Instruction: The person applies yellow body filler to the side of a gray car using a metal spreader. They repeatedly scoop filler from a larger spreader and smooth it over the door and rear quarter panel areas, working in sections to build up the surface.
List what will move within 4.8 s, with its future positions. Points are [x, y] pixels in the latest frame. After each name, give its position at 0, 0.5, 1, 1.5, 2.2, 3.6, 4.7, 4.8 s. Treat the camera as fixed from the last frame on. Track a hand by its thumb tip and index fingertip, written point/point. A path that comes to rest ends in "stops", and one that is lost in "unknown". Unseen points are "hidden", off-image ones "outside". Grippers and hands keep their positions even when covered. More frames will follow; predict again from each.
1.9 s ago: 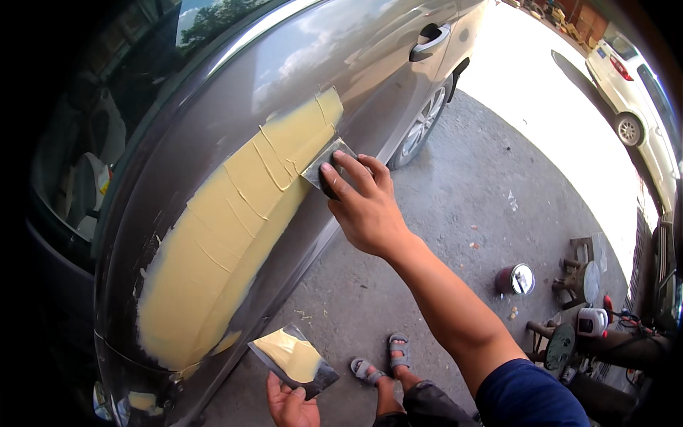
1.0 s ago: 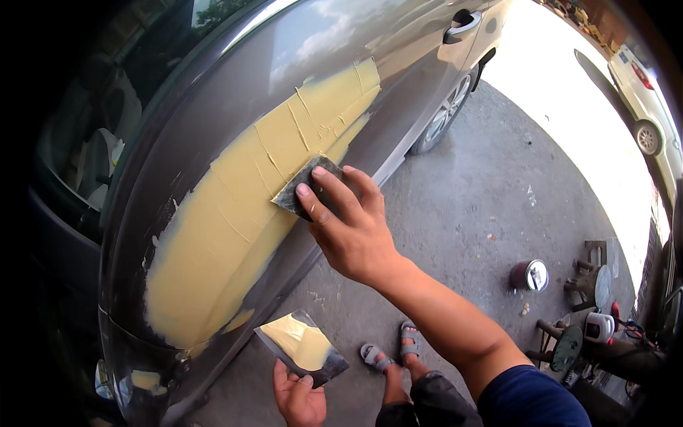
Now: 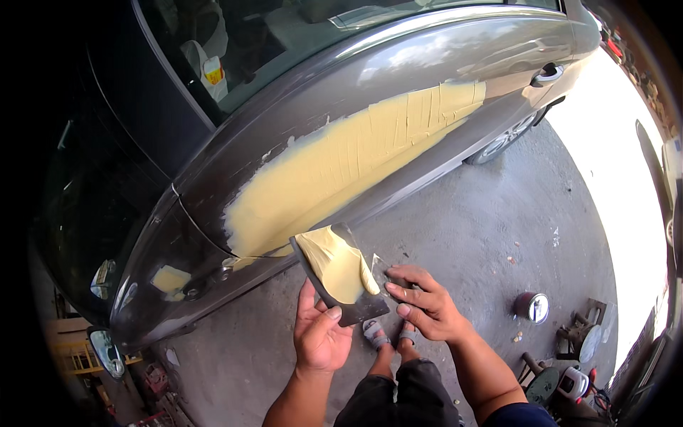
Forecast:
larger metal spreader with yellow filler: [339, 273] [282, 301] [246, 371] [190, 375] [198, 292] [224, 332] [234, 317] [233, 311]
metal applicator spreader: [388, 279] [380, 340] outside [254, 400] [302, 247] [294, 237] [305, 209] [314, 221]
left hand: [339, 317]/[321, 263] [309, 362]/[276, 299] [229, 373]/[230, 363] [182, 382]/[176, 355] [201, 331]/[185, 290] [225, 359]/[213, 325] [232, 346]/[220, 310] [232, 341]/[220, 305]
right hand: [401, 312]/[388, 290] [398, 348]/[394, 317] outside [259, 413]/[238, 404] [302, 280]/[298, 253] [297, 258]/[281, 237] [307, 236]/[296, 218] [311, 244]/[301, 226]

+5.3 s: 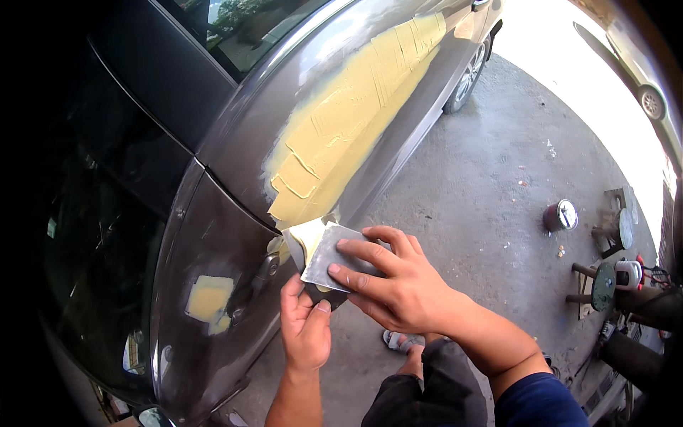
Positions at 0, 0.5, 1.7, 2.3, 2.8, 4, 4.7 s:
larger metal spreader with yellow filler: [305, 248] [325, 266] [336, 287] [341, 280] [350, 267] [319, 269] [236, 359]
metal applicator spreader: [337, 257] [365, 98] [389, 109] [382, 65] [398, 92] [375, 176] [421, 371]
left hand: [322, 304]/[305, 266] [332, 307]/[309, 278] [344, 324]/[321, 291] [349, 317]/[325, 284] [356, 303]/[333, 271] [337, 308]/[303, 267] [283, 421]/[212, 363]
right hand: [365, 294]/[343, 268] [379, 135]/[364, 104] [392, 140]/[379, 113] [393, 100]/[380, 73] [400, 121]/[393, 96] [377, 206]/[368, 182] [448, 381]/[425, 335]

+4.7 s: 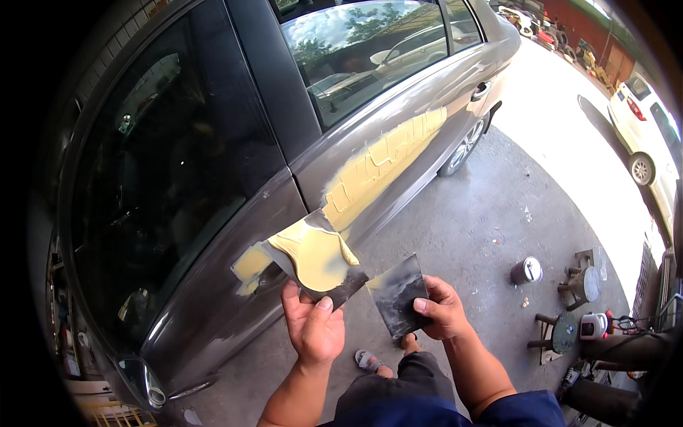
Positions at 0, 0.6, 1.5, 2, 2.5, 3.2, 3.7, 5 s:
larger metal spreader with yellow filler: [317, 259] [331, 333] [433, 298] [459, 250] [497, 237] [495, 210] [480, 210] [365, 216]
metal applicator spreader: [400, 297] [391, 337] [453, 335] [472, 294] [503, 282] [511, 247] [503, 248] [394, 247]
gray car front door: [197, 262] [197, 262] [197, 262] [197, 262] [194, 260] [249, 407] outside [219, 342]
left hand: [326, 306]/[299, 263] [310, 351]/[315, 333] [422, 323]/[413, 302] [287, 287]/[282, 280] [288, 283]/[277, 268] [395, 405]/[384, 400] outside [359, 239]/[357, 228]
right hand: [415, 303]/[403, 277] [417, 350]/[417, 308] [455, 324]/[450, 322] [475, 282]/[471, 284] [509, 269]/[503, 269] [514, 233]/[508, 237] [504, 233]/[501, 236] [397, 247]/[395, 245]

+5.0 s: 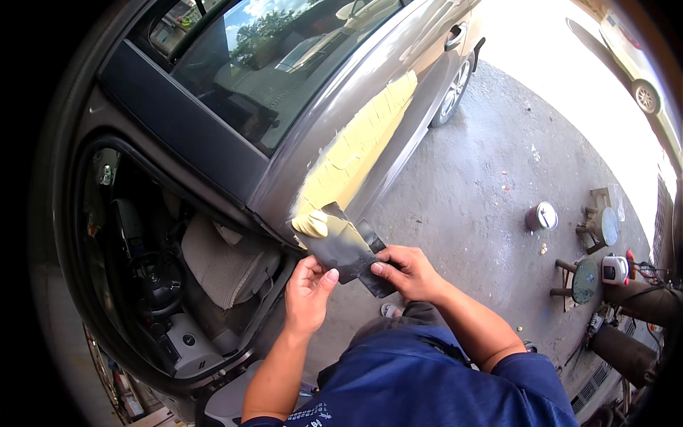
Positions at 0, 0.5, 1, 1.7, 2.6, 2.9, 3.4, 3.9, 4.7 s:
larger metal spreader with yellow filler: [335, 242] [224, 201] [198, 172] [201, 189] [228, 177] [210, 179] [201, 174] [191, 168] [197, 161]
metal applicator spreader: [372, 267] [409, 210] [428, 111] [408, 75] [389, 91] [383, 98] [369, 114] [356, 131] [340, 158]
left hand: [332, 272]/[329, 258] [225, 227]/[225, 220] [208, 185]/[205, 184] [193, 198]/[189, 189] [213, 191]/[200, 178] [199, 191]/[196, 180] [198, 185]/[196, 174] [198, 179]/[198, 175] [208, 174]/[209, 176]
right hand: [375, 268]/[375, 263] [412, 218]/[425, 189] [431, 129]/[431, 108] [416, 92]/[409, 70] [397, 108]/[389, 87] [390, 115]/[382, 94] [375, 128]/[369, 108] [361, 144]/[356, 124] [342, 169]/[335, 150]

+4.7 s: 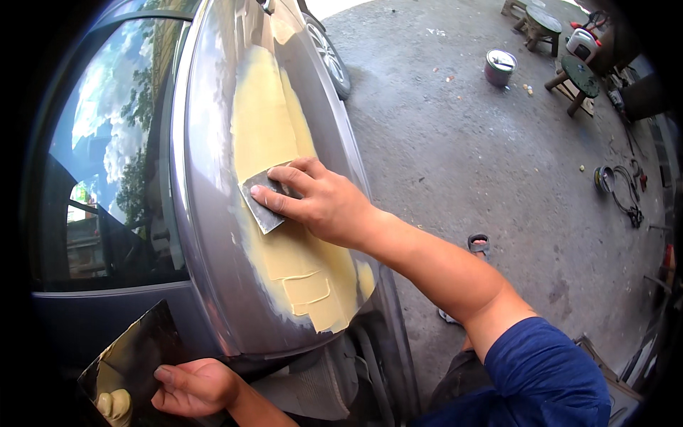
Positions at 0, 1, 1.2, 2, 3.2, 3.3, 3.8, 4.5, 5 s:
larger metal spreader with yellow filler: [133, 368] [130, 353] [131, 349] [129, 344] [135, 325] [125, 340] outside outside outside
metal applicator spreader: [272, 196] [302, 269] [309, 280] [326, 324] [443, 320] [462, 321] hidden hidden outside
left hand: [156, 371]/[163, 370] [156, 354]/[163, 359] [157, 353]/[163, 357] [152, 345]/[152, 345] [150, 358]/[149, 354] [155, 374]/[149, 363] outside outside outside
right hand: [291, 206]/[255, 194] [318, 282]/[287, 272] [324, 291]/[293, 283] [344, 330]/[316, 329] [441, 339]/[428, 314] [461, 340]/[452, 312] unknown

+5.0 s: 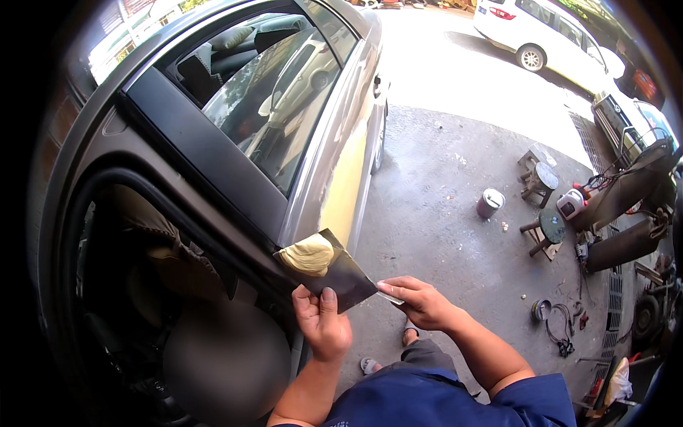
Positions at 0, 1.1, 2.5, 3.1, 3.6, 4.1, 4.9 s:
larger metal spreader with yellow filler: [326, 270] [251, 243] [254, 264] [296, 244] [261, 249] [260, 252] [255, 257]
metal applicator spreader: [392, 298] [341, 148] [322, 285] [349, 260] [359, 131] [345, 149] [329, 216]
left hand: [327, 294]/[317, 279] [255, 255]/[240, 238] [251, 277]/[246, 260] [294, 253]/[288, 240] [266, 258]/[251, 242] [265, 258]/[251, 244] [258, 266]/[249, 251]
right hand: [399, 300]/[382, 281] [352, 159]/[340, 144] [325, 298]/[315, 282] [357, 269]/[346, 253] [367, 143]/[360, 128] [352, 158]/[343, 145] [333, 226]/[323, 213]

